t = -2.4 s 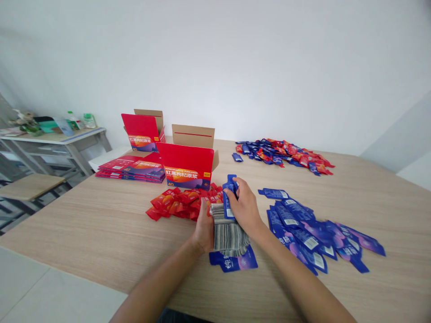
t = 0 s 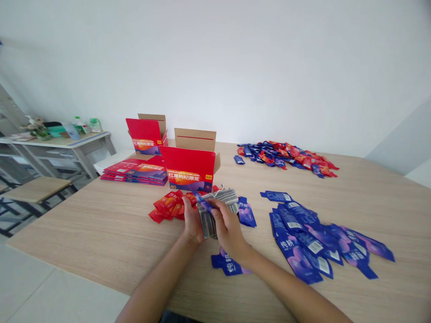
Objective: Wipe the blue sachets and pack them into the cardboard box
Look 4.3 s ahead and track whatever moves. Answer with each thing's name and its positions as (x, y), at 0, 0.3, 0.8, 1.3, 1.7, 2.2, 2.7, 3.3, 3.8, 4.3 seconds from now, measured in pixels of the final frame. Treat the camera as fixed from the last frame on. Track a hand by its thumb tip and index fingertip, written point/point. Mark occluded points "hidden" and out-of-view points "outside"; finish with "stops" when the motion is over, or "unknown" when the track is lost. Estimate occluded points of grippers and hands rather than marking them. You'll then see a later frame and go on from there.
grey striped cloth: (217, 210) (214, 222) (213, 221) (217, 227) (212, 222) (210, 225) (223, 200) (220, 199) (220, 201) (225, 203)
blue sachet: (205, 205) (219, 193) (220, 193) (219, 193) (220, 199) (214, 199) (206, 199) (198, 203) (203, 212) (204, 205)
left hand: (188, 197)/(213, 194) (192, 195)/(222, 195) (190, 195)/(222, 193) (194, 196)/(223, 197) (189, 196)/(222, 195) (191, 196)/(220, 194) (185, 197)/(215, 188) (181, 196)/(205, 187) (181, 195)/(211, 190) (185, 196)/(216, 193)
right hand: (214, 209)/(207, 199) (228, 198)/(216, 192) (219, 200)/(217, 194) (220, 200)/(215, 197) (218, 210)/(216, 209) (212, 211)/(213, 206) (205, 216)/(206, 200) (205, 223)/(200, 208) (211, 227)/(204, 215) (194, 252)/(194, 208)

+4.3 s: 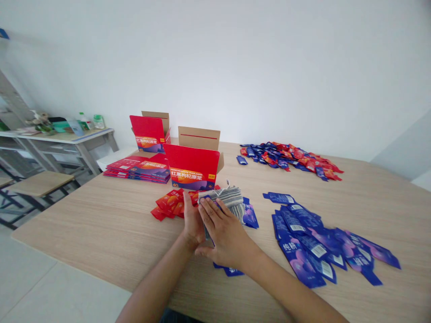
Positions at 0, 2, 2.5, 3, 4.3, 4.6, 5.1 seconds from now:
grey striped cloth: (228, 203) (224, 221) (207, 209) (204, 206) (224, 229) (219, 230) (217, 226)
blue sachet: (207, 205) (260, 190) (246, 215) stops
blue sachet: (232, 269) (232, 269) (232, 269) (245, 264) (227, 204) (221, 203) (215, 201)
left hand: (188, 194)/(219, 193) (191, 191)/(222, 194) (175, 186)/(201, 180) (173, 185)/(197, 177) (202, 193)/(230, 193) (202, 194)/(231, 194) (196, 195)/(229, 194)
right hand: (196, 251)/(197, 207) (256, 178)/(247, 182) (235, 203)/(227, 202) (235, 254)/(223, 243) (227, 198)/(223, 186) (221, 205)/(216, 191) (220, 208)/(210, 197)

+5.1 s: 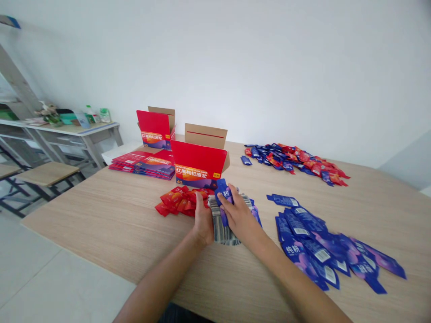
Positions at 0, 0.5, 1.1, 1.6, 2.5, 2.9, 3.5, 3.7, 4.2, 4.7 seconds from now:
grey striped cloth: (220, 224) (212, 206) (228, 231) (212, 212) (212, 215) (233, 205) (238, 213) (242, 218) (234, 206) (242, 209)
blue sachet: (224, 200) (217, 202) (229, 197) (215, 201) (214, 201) (208, 201) (224, 196) (225, 194) (213, 201) (214, 220)
left hand: (201, 192)/(234, 193) (191, 191)/(222, 187) (210, 197)/(236, 196) (190, 193)/(221, 188) (191, 193)/(223, 188) (194, 194)/(219, 191) (205, 195)/(236, 197) (207, 197)/(235, 196) (194, 192)/(227, 191) (198, 195)/(229, 193)
right hand: (224, 207)/(215, 195) (213, 216)/(211, 203) (229, 203)/(223, 188) (219, 216)/(208, 204) (218, 216)/(209, 203) (207, 230)/(203, 204) (224, 210)/(229, 188) (223, 210)/(227, 189) (217, 230)/(207, 211) (206, 247)/(208, 200)

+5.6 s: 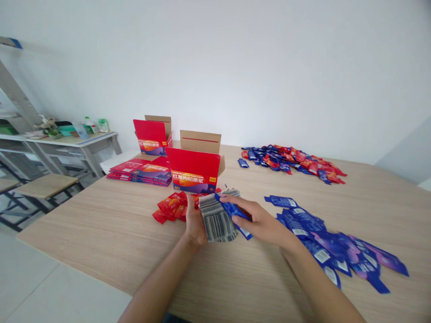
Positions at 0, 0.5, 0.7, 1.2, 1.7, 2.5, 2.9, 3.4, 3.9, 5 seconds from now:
grey striped cloth: (217, 221) (214, 219) (217, 224) (214, 223) (212, 223) (225, 236) (212, 224) (222, 241) (218, 227) (227, 201)
blue sachet: (235, 215) (228, 204) (226, 206) (226, 209) (221, 213) (227, 201) (218, 207) (214, 213) (210, 209) (211, 213)
left hand: (192, 195)/(224, 194) (189, 193)/(221, 192) (193, 195)/(225, 196) (193, 196)/(226, 196) (197, 197)/(227, 197) (205, 200)/(236, 201) (190, 197)/(224, 194) (199, 201)/(226, 199) (192, 201)/(223, 196) (188, 198)/(219, 191)
right hand: (231, 219)/(218, 201) (231, 207)/(230, 198) (226, 208)/(225, 199) (227, 212)/(224, 206) (216, 217)/(221, 214) (224, 202)/(225, 194) (215, 212)/(216, 205) (218, 212)/(211, 207) (212, 218)/(211, 202) (200, 236)/(208, 216)

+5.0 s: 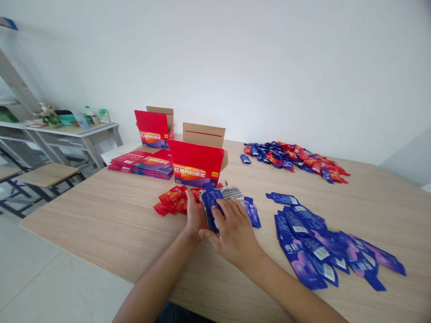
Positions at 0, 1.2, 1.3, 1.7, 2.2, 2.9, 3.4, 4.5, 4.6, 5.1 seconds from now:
grey striped cloth: (229, 196) (224, 203) (225, 203) (228, 200) (233, 201) (226, 231) (226, 217) (216, 211) (219, 212) (224, 219)
blue sachet: (213, 207) (218, 227) (219, 224) (213, 225) (212, 228) (234, 197) (249, 191) (253, 212) stops
left hand: (190, 192)/(221, 186) (193, 191)/(227, 189) (195, 191)/(229, 191) (190, 191)/(224, 191) (190, 191)/(222, 190) (208, 191)/(243, 201) (197, 190)/(234, 196) (189, 187)/(217, 185) (192, 187)/(223, 190) (200, 189)/(229, 196)
right hand: (201, 229)/(210, 210) (201, 265)/(208, 200) (202, 257)/(209, 198) (205, 255)/(205, 201) (204, 251)/(203, 200) (217, 211)/(223, 193) (261, 184)/(252, 179) (252, 191)/(253, 197) (266, 192)/(264, 189) (277, 198)/(274, 197)

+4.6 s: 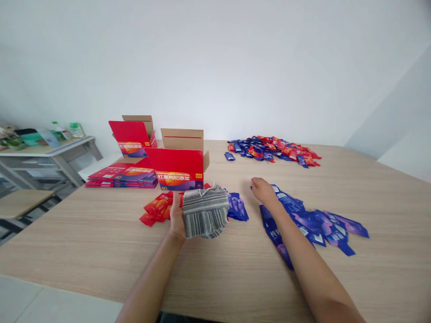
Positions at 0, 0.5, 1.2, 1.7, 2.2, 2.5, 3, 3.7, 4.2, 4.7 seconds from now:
grey striped cloth: (205, 213) (211, 218) (220, 232) (214, 231) (208, 225) (206, 226) (201, 218) (209, 227) (205, 203) (224, 204)
blue sachet: (273, 188) (263, 189) (215, 202) (199, 195) (196, 194) (194, 196) (191, 200) (193, 198) (186, 202) (187, 225)
left hand: (177, 192)/(207, 191) (185, 194)/(214, 195) (198, 197)/(228, 200) (192, 198)/(217, 192) (185, 198)/(214, 191) (182, 197)/(213, 190) (176, 199)/(208, 188) (189, 197)/(213, 189) (174, 197)/(204, 187) (183, 198)/(213, 192)
right hand: (251, 185)/(249, 183) (262, 189)/(259, 189) (223, 183)/(219, 181) (208, 202)/(206, 189) (207, 203)/(205, 192) (206, 207)/(200, 195) (206, 217)/(199, 201) (208, 209)/(202, 194) (187, 258)/(193, 207) (189, 255)/(193, 205)

